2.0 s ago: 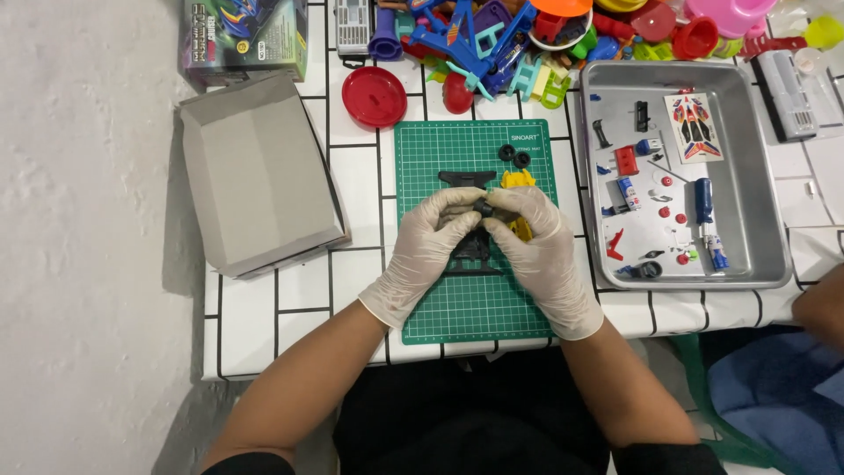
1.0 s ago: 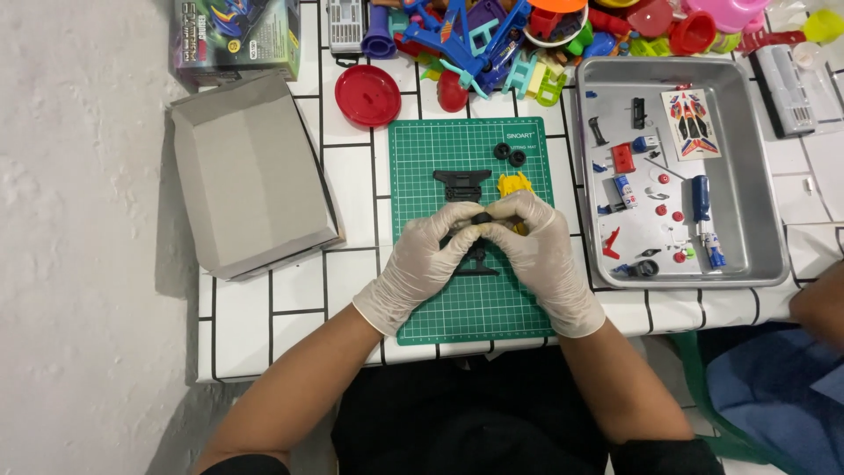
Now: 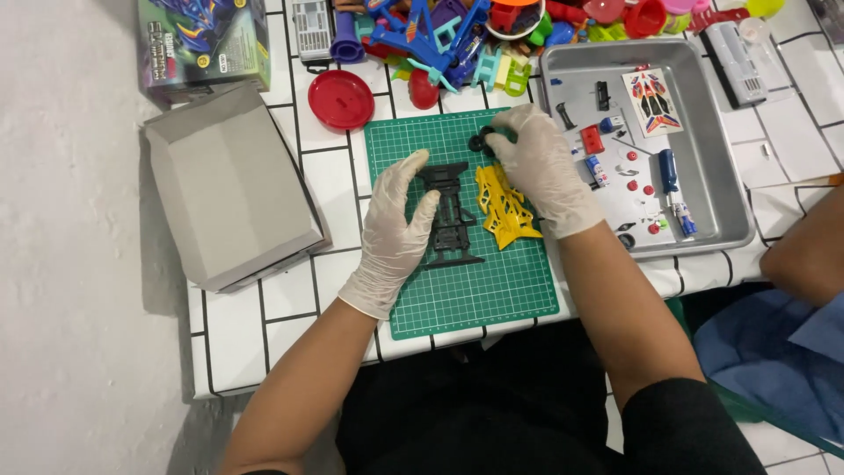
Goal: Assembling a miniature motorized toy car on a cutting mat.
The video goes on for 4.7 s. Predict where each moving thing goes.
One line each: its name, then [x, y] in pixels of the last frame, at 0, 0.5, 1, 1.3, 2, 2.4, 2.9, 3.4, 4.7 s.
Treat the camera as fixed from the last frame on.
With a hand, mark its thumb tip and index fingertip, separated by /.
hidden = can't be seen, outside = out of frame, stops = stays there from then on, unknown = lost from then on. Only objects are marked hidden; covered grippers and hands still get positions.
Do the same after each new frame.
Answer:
small black toy wheel: [626, 241] [626, 241] [626, 241] [617, 240] [597, 238] [590, 235] [587, 224] [464, 187] [451, 175]
left hand: [438, 191]/[424, 156] [462, 200]/[455, 163] [463, 202]/[457, 167] [464, 201]/[458, 166] [463, 202]/[457, 167] [473, 203]/[473, 171] [488, 201]/[493, 167] [469, 193]/[463, 171] [451, 183]/[444, 161]
right hand: [492, 140]/[492, 123] [636, 233]/[639, 241] [644, 231]/[647, 244] [614, 240]/[616, 241] [597, 248]/[590, 239] [607, 234]/[592, 228] [592, 237]/[581, 217] [463, 203]/[471, 165] [443, 190]/[454, 157]

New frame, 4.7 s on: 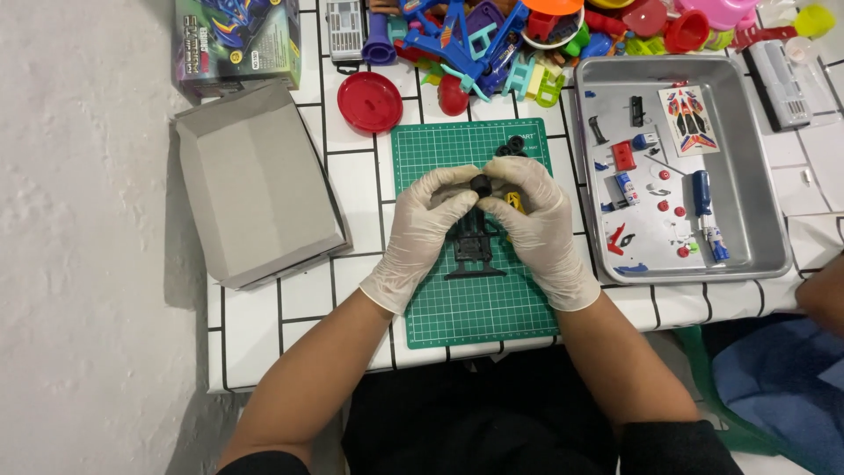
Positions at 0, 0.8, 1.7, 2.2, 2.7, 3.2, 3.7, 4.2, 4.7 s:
small black toy wheel: [481, 185] [484, 190] [478, 190] [527, 145] [489, 139] stops
left hand: [481, 193]/[475, 170] [486, 193]/[485, 174] [478, 196]/[481, 182] [454, 179]/[456, 155] [437, 170]/[436, 152] [453, 214]/[441, 172] [401, 275]/[379, 243] [395, 269]/[377, 235] [405, 271]/[378, 232]
right hand: [473, 199]/[487, 167] [484, 201]/[491, 184] [480, 191]/[479, 176] [527, 153]/[531, 136] [489, 139]/[484, 127] [507, 369]/[493, 375] [510, 325]/[496, 323] [534, 268]/[523, 264] [527, 274]/[517, 261]

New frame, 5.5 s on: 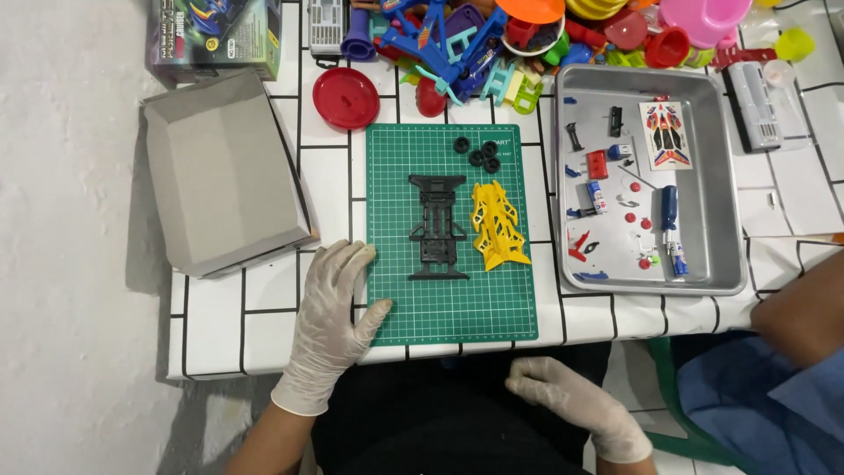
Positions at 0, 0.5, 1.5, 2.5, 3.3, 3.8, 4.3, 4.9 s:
left hand: [389, 300]/[370, 251] [383, 296]/[368, 253] [420, 287]/[424, 260] [418, 285]/[417, 259] [416, 283]/[414, 258] [410, 281]/[407, 257] [439, 256]/[438, 220] [431, 210]/[431, 191]
right hand: [503, 382]/[529, 393] [509, 294]/[512, 278] [510, 280]/[503, 258] [619, 214]/[620, 223] [636, 172]/[635, 163] [634, 178]/[636, 173] [470, 214]/[480, 199] [429, 200]/[436, 186]

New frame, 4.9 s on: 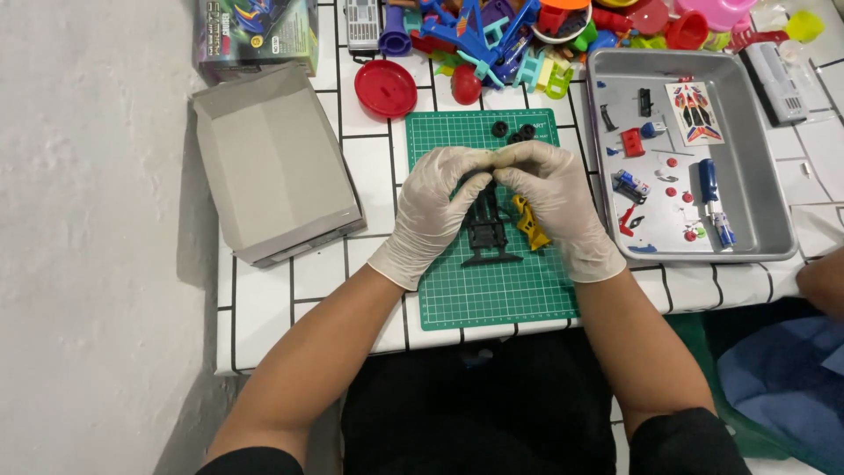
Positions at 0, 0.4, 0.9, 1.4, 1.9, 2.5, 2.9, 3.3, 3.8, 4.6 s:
black toy car chassis: [485, 215] [485, 215] [485, 215] [489, 194] stops
left hand: [494, 175]/[496, 154] [493, 164]/[493, 155] [474, 193]/[462, 159] [478, 173]/[471, 130] [483, 165]/[474, 128] [486, 163]/[481, 129] stops
right hand: [483, 173]/[489, 158] [487, 167]/[495, 155] [514, 167]/[509, 156] [505, 172]/[500, 161] stops

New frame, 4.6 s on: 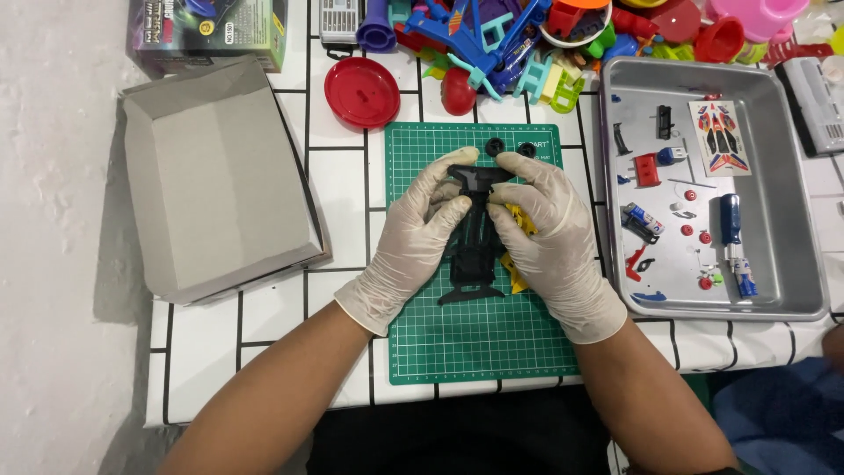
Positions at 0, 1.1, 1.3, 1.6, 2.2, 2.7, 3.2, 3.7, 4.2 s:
left hand: [471, 195]/[470, 156] [450, 191]/[438, 147] [456, 195]/[443, 149] [463, 202]/[447, 165] [455, 182]/[436, 138] [455, 185]/[444, 142] [497, 238]/[506, 201] [479, 215]/[487, 209] [444, 192]/[455, 166]
right hand: [493, 203]/[491, 194] [612, 187]/[608, 162] [596, 185]/[595, 154] [603, 174]/[591, 152] [716, 221]/[712, 208] [683, 208]/[683, 210] [535, 219]/[529, 219] [491, 222]/[497, 215] [493, 205]/[493, 202]

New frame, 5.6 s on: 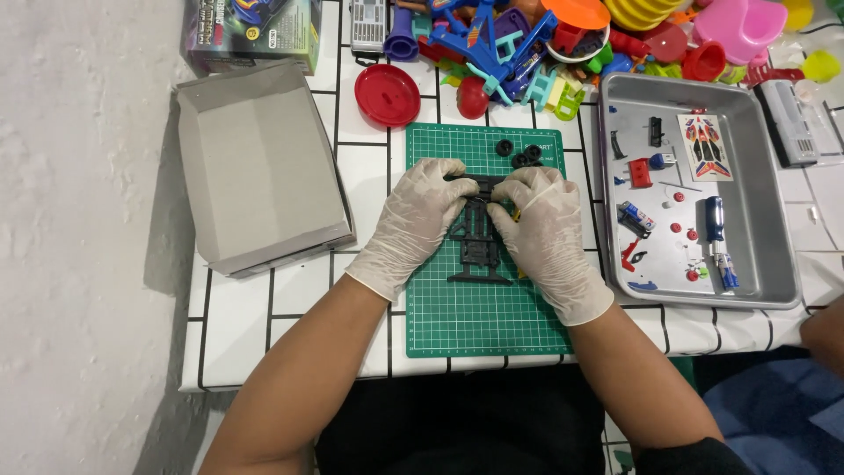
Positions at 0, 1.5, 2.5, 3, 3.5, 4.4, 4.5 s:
left hand: [461, 199]/[473, 193] [492, 206]/[479, 137] outside outside outside [510, 215]/[498, 131] [497, 233]/[490, 142]
right hand: [491, 211]/[497, 201] [558, 279]/[561, 280] [735, 443]/[669, 305] [783, 393]/[659, 323] outside [562, 294]/[572, 234] [552, 298]/[564, 232]

